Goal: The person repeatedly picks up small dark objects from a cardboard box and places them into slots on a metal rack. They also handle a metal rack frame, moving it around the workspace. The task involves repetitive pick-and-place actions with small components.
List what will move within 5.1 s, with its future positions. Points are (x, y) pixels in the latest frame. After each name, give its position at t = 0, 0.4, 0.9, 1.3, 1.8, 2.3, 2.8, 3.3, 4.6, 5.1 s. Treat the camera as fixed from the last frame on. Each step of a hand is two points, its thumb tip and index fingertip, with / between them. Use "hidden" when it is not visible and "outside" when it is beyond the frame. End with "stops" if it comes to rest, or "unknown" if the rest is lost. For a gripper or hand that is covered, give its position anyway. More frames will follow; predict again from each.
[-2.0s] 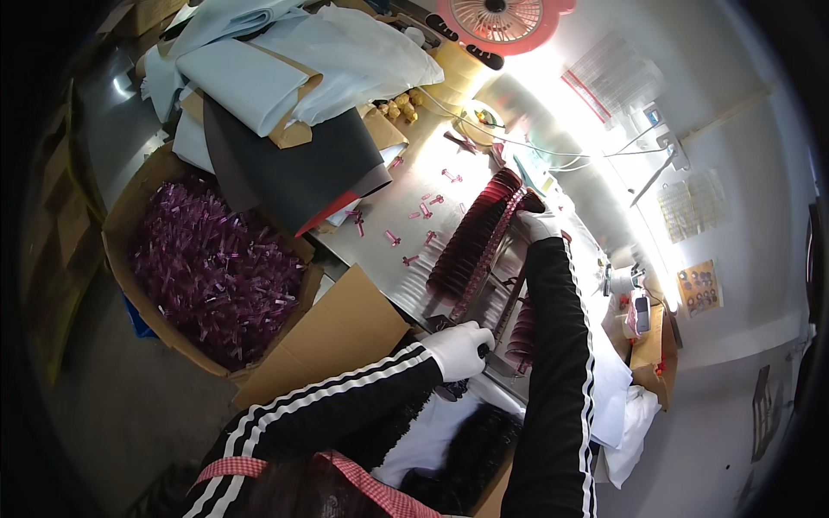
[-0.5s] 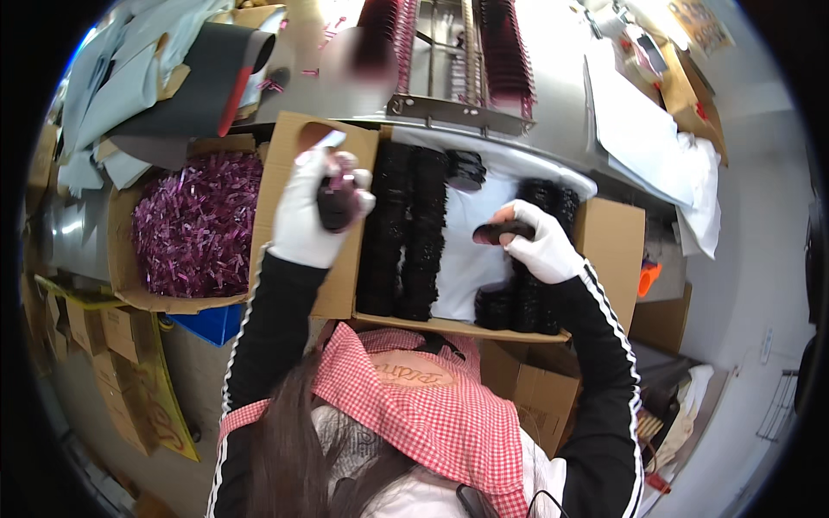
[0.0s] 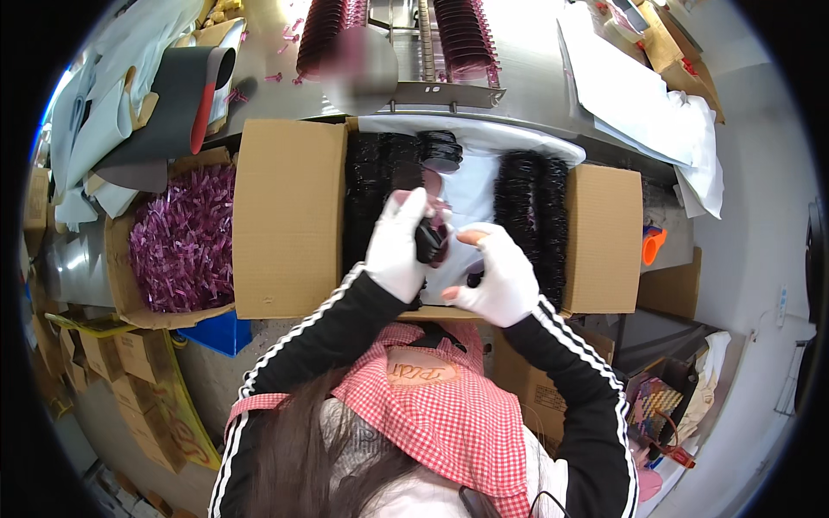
small stack of dark lenses: (430, 240) (480, 230) (484, 265) (482, 255) stops
single tinted lens: (429, 185) (447, 199) (444, 227) (447, 228) (440, 273) (456, 191) (448, 155) hidden hidden hidden
batch of dark red lenses: (321, 35) (321, 35) (321, 35) (321, 35) (321, 35) (321, 35) (321, 35) (321, 35) (321, 35) (405, 86)
left hand: (416, 195)/(425, 208) (444, 202)/(462, 208) (442, 235)/(445, 235) (441, 233)/(441, 223) (432, 249)/(409, 239) (124, 228)/(146, 182) (296, 118)/(268, 72) (340, 72)/(318, 24) (323, 31)/outside (350, 30)/(335, 18)
right hand: (449, 286)/(466, 239) (496, 247)/(484, 219) (486, 276)/(482, 248) (491, 262)/(490, 241) (441, 242)/(431, 268) (470, 193)/(468, 186) (441, 161)/(456, 144) (362, 118)/(383, 96) (393, 92)/(387, 59) (405, 92)/(391, 68)

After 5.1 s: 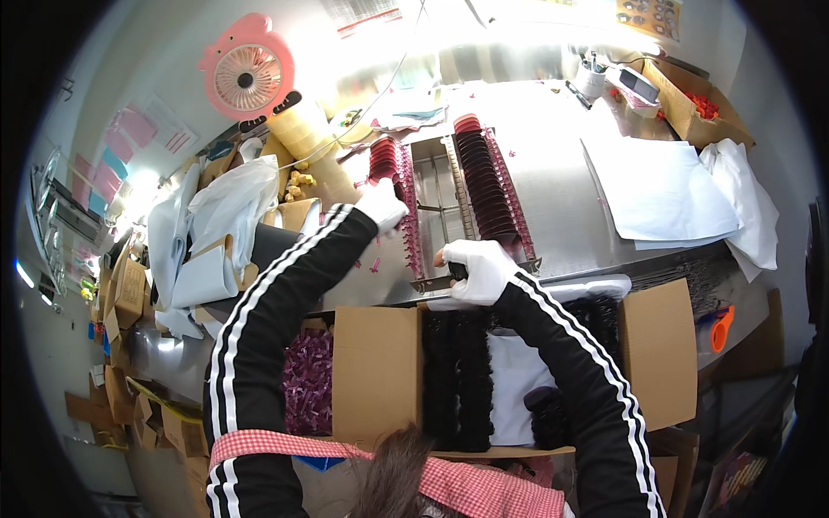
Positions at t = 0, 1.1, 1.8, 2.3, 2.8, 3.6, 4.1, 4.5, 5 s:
batch of dark red lenses: (457, 269) (401, 296) (459, 269) (453, 290) (445, 290) (479, 375) (503, 402) (510, 355) (503, 332)
left hand: (406, 212)/(391, 200) (391, 264)/(420, 255) (405, 187)/(390, 148) (411, 166)/(396, 144) (422, 136)/(411, 144) (474, 369)/(479, 356) (519, 431)/(529, 389) (503, 371)/(497, 341) (494, 349)/(493, 309)
right hand: (456, 279)/(441, 261) (403, 315)/(383, 242) (446, 278)/(453, 258) (449, 303)/(446, 281) (446, 302)/(441, 280) (455, 386)/(490, 350) (491, 412)/(508, 375) (516, 367)/(519, 341) (498, 347)/(515, 311)

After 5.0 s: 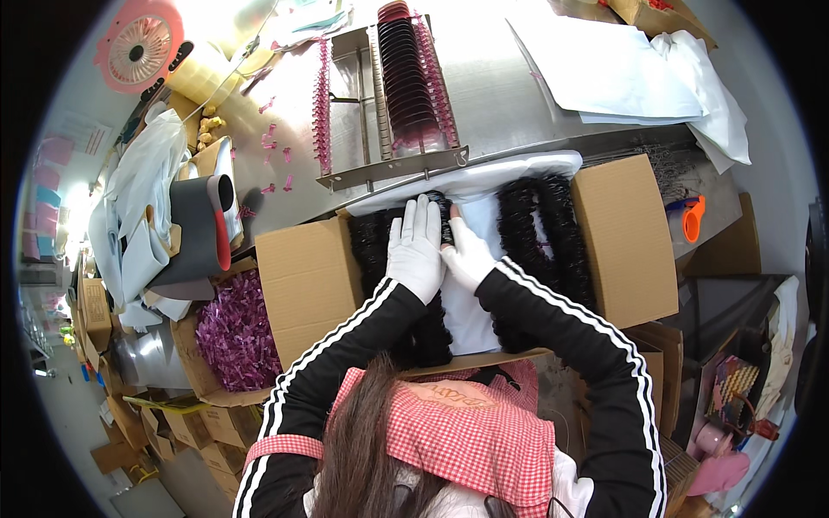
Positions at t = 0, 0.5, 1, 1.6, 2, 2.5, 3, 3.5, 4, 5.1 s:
batch of dark red lenses: (407, 75) (407, 75) (407, 75) (407, 75) (407, 75) (408, 85) (401, 237) (370, 285) (332, 339) (410, 163)
left hand: (439, 248)/(429, 203) (418, 220)/(396, 156) (433, 134)/(395, 82) (433, 137)/(427, 123) (448, 113)/(442, 101) (413, 86)/(401, 79) (374, 194)/(425, 197) (364, 299)/(376, 260) (273, 315)/(312, 292) (380, 109)/(363, 76)
right hand: (442, 244)/(455, 202) (459, 238)/(461, 193) (372, 207)/(360, 164) (402, 219)/(389, 182) (403, 214)/(397, 195) (477, 151)/(488, 125) (405, 220)/(386, 183) (364, 291)/(371, 262) (297, 318)/(308, 310) (391, 175)/(383, 144)

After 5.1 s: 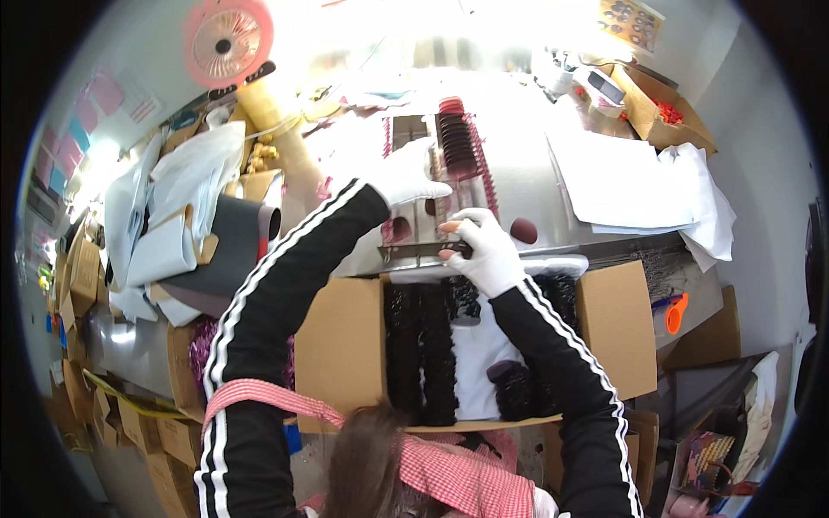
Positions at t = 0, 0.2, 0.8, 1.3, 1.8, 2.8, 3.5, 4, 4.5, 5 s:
batch of dark red lenses: (462, 249) (455, 233) (452, 239) (454, 220) (453, 259) (335, 380) (411, 277) (452, 222) (441, 230) (457, 205)
left hand: (447, 197)/(435, 162) (472, 175)/(448, 132) (461, 181)/(454, 174) (466, 209)/(462, 204) (477, 243)/(483, 236) (351, 399)/(343, 308) (332, 377)/(333, 342) (454, 154)/(439, 117) (453, 164)/(447, 153) (462, 197)/(452, 198)
right hand: (446, 255)/(447, 228) (442, 241)/(449, 228) (444, 244)/(444, 231) (432, 239)/(464, 195) (436, 286)/(463, 198) (328, 337)/(335, 357) (314, 394)/(277, 353) (441, 228)/(447, 211) (431, 240)/(438, 218) (431, 222)/(466, 173)

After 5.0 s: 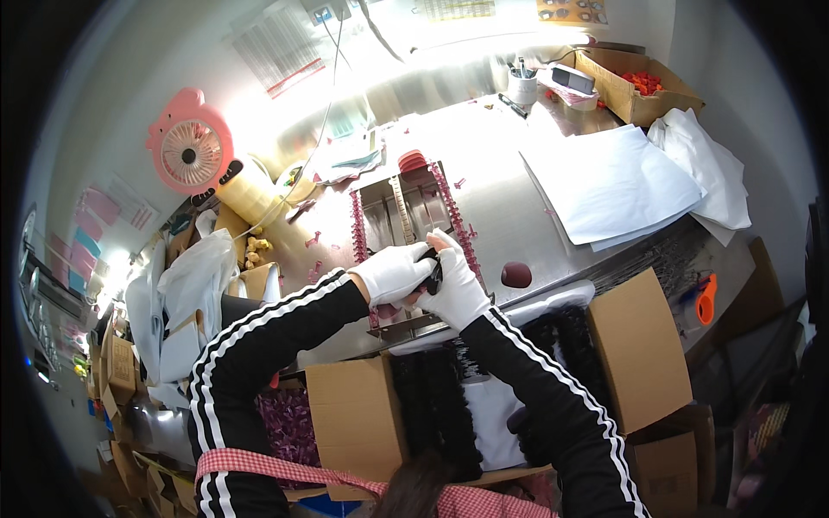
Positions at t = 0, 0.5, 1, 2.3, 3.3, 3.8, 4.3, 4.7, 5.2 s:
metal lens rack: (407, 233) (407, 233) (407, 233) (407, 233) (416, 244) (360, 281) (254, 391) (232, 452) (251, 464)
batch of dark red lenses: (431, 272) (430, 282) (419, 303) (490, 407) (471, 392) stops
thin metal rod: hidden hidden hidden hidden hidden hidden (387, 384) (421, 333) (454, 283)
left hand: (433, 263)/(427, 264) (413, 212)/(398, 199) (425, 176)/(416, 164) (480, 425)/(477, 380) (438, 398)/(409, 362) (371, 313)/(274, 289) (253, 417)/(206, 376) (234, 464)/(205, 434) (254, 475)/(225, 437)
right hand: (412, 294)/(432, 236) (414, 293)/(423, 263) (416, 313)/(412, 290) (499, 416)/(498, 394) (432, 321)/(428, 305) (462, 265)/(443, 277) (403, 364)/(415, 371) (329, 296)/(330, 306) (458, 191)/(450, 203)

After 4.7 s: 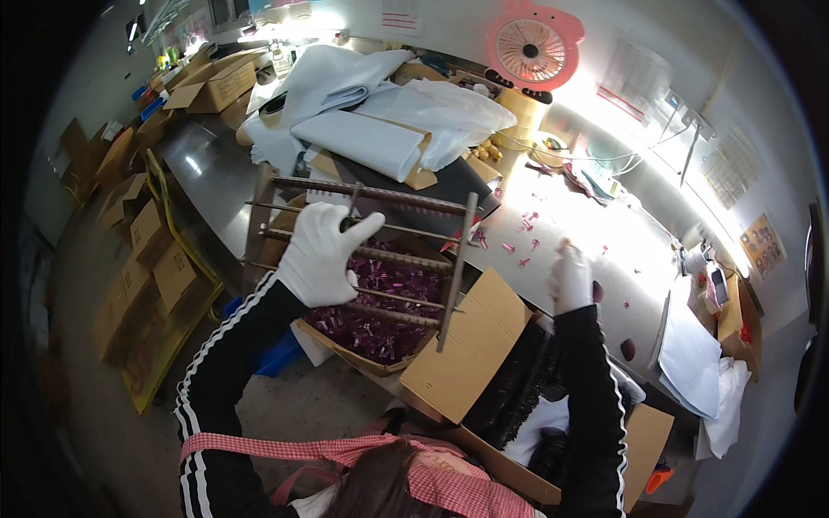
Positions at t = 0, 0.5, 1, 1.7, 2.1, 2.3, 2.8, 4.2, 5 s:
metal lens rack: (359, 256) (333, 279) (382, 258) (457, 246) (608, 317) (712, 173) hidden hidden hidden
single tinted lens: (628, 350) (628, 350) (628, 350) (628, 350) (628, 350) (628, 350) (628, 350) (592, 313) (555, 341)
single tinted lens: (566, 288) (566, 288) (566, 288) (566, 288) (566, 288) (566, 288) (566, 288) (567, 314) (541, 342)
single tinted lens: (596, 291) (596, 291) (596, 291) (596, 291) (596, 291) (596, 291) (596, 291) (596, 291) (570, 320)
thin metal rod: (577, 324) (596, 316) hidden hidden hidden hidden hidden hidden hidden
left hand: (344, 268)/(376, 219) (322, 290)/(340, 235) (338, 246)/(379, 221) (443, 265)/(443, 200) (601, 301)/(641, 240) (603, 162)/(599, 119) (508, 308)/(519, 297) (577, 293)/(582, 297) (553, 296)/(567, 329)
right hand: (566, 248)/(557, 253) (653, 277)/(643, 277) (747, 432)/(742, 436) (700, 362)/(709, 346) (702, 315)/(720, 258) unknown

